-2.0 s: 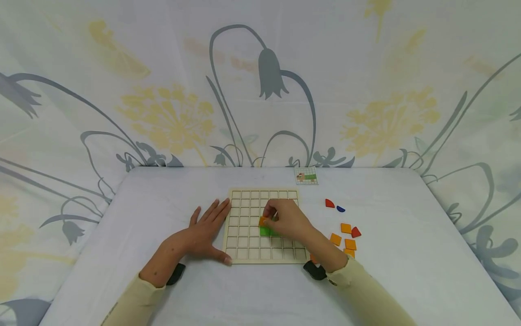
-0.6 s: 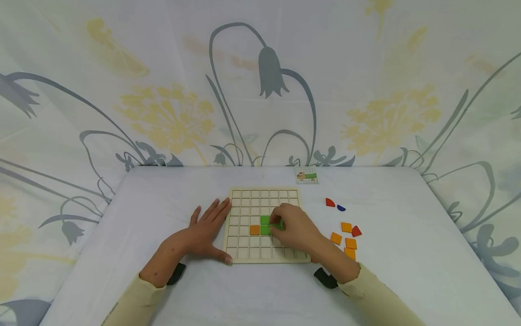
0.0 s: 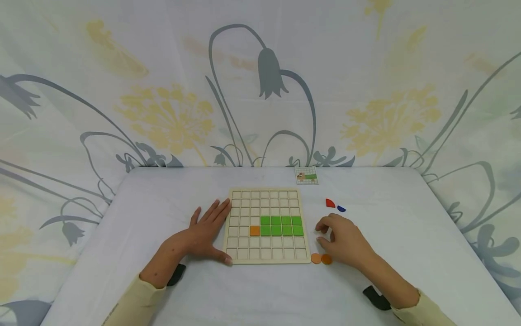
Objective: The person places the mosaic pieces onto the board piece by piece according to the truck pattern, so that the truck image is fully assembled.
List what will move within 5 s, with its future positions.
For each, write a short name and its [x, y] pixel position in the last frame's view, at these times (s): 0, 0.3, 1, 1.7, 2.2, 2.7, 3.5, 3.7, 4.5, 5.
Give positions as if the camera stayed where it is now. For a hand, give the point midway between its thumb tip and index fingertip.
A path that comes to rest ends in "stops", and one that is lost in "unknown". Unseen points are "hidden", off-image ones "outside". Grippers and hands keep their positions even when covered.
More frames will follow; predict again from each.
orange square tile: [336, 239] [336, 239] [334, 242] [312, 232] [285, 224] [262, 214] [255, 221] stops
right hand: [319, 235] [335, 236] [335, 242] [313, 230] [286, 223] [263, 213] [257, 216] [260, 217] [305, 223] [338, 226]

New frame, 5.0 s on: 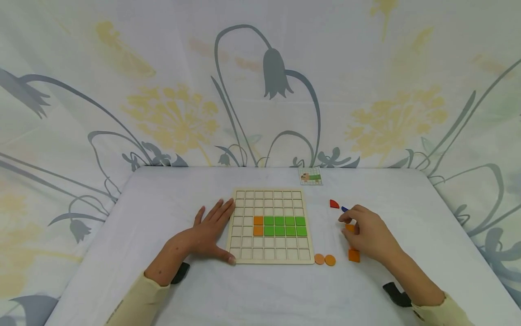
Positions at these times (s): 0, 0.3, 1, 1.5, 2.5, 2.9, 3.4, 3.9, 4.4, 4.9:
orange square tile: [350, 229] [351, 228] [344, 229] [310, 217] [261, 207] [258, 209] stops
right hand: [342, 227] [350, 229] [342, 228] [312, 216] [262, 204] [261, 205] [260, 208] [275, 211] [315, 220] [343, 230]

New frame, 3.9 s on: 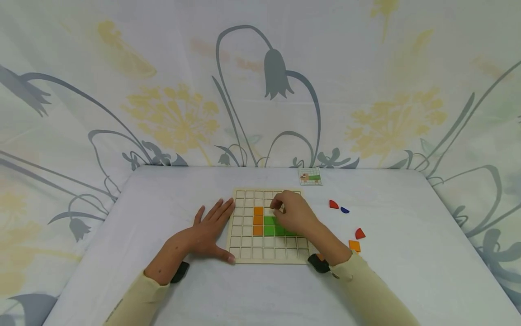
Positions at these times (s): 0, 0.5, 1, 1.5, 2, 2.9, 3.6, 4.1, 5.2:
orange square tile: [354, 245] [354, 245] [354, 245] [354, 244] [353, 245] [303, 231] [254, 224] [247, 228] [247, 230]
right hand: [275, 211] [315, 220] [342, 230] [351, 242] [351, 244] [303, 231] [256, 222] [250, 224] [310, 231]

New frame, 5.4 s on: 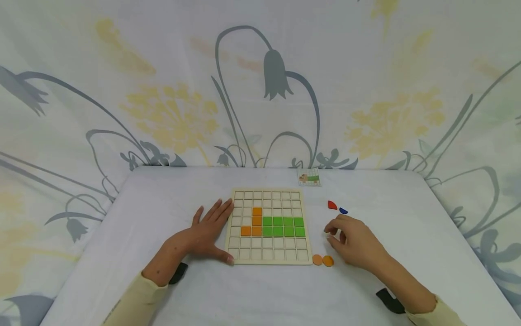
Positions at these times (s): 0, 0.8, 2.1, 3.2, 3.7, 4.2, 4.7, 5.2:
orange square tile: hidden [341, 251] [234, 228] stops
red quarter-circle tile: [331, 205] [331, 205] [331, 205] [331, 205] [332, 204] [332, 203] [325, 207] [304, 202]
right hand: [328, 236] [339, 251] [239, 224] [241, 228] [300, 203] [332, 204] [328, 207] [306, 204]

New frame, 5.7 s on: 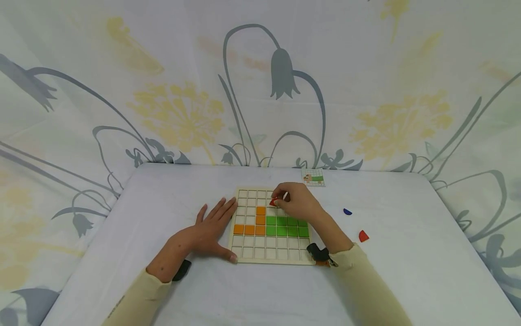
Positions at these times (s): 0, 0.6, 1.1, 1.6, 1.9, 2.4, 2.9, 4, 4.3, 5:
red quarter-circle tile: [274, 203] [253, 206] [251, 211] stops
red quarter-circle tile: [363, 236] [363, 236] [363, 236] [363, 236] [363, 236] [363, 236] [362, 235] [336, 229] [316, 226] [262, 219]
right hand: [276, 201] [255, 202] [254, 208] [267, 207] [290, 211] [344, 217] [363, 232] [337, 229] [317, 225] [264, 217]

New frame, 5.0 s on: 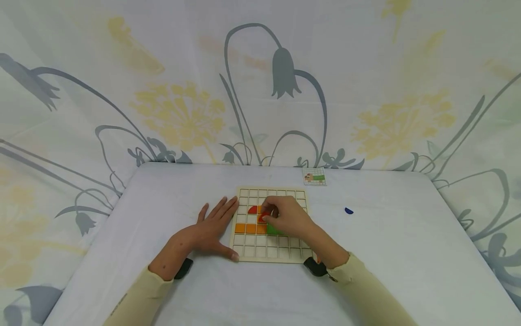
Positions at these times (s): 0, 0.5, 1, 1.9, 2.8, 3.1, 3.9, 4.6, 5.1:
red quarter-circle tile: [263, 218] [242, 215] stops
blue semicircle tile: [348, 211] [348, 211] [348, 211] [348, 211] [349, 210] [346, 210] [317, 208] [269, 211] [250, 218]
right hand: [265, 216] [246, 213] [243, 214] [263, 212] [347, 210] [349, 211] [320, 207] [272, 210] [254, 216]

